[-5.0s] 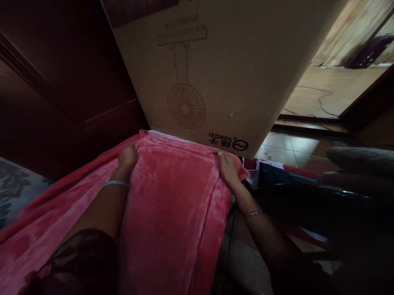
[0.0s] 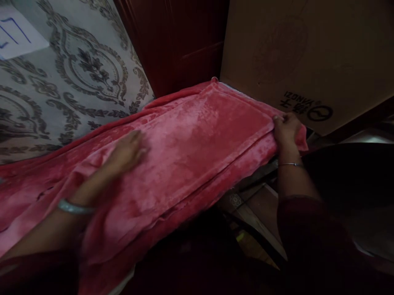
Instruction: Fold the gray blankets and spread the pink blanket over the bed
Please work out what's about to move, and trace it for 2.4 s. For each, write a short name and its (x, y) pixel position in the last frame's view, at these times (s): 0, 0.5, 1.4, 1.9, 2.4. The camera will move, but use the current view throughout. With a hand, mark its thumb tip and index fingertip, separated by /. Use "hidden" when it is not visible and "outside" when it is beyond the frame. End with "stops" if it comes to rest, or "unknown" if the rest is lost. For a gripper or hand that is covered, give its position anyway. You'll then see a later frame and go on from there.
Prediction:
pink fleece blanket: (172, 160) (168, 155) (179, 146) (193, 141) (203, 141)
right hand: (275, 119)/(277, 118) (276, 117)/(276, 116) (269, 116)/(269, 114) stops

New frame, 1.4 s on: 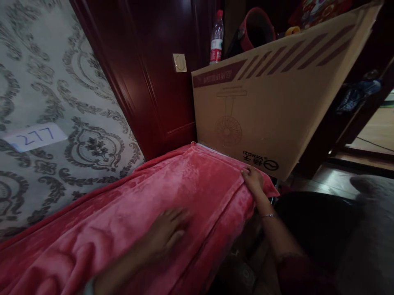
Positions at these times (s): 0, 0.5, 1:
pink fleece blanket: (169, 209) (184, 200) (193, 199)
left hand: (182, 233)/(190, 213) (190, 177)/(189, 168) (189, 153)/(187, 154)

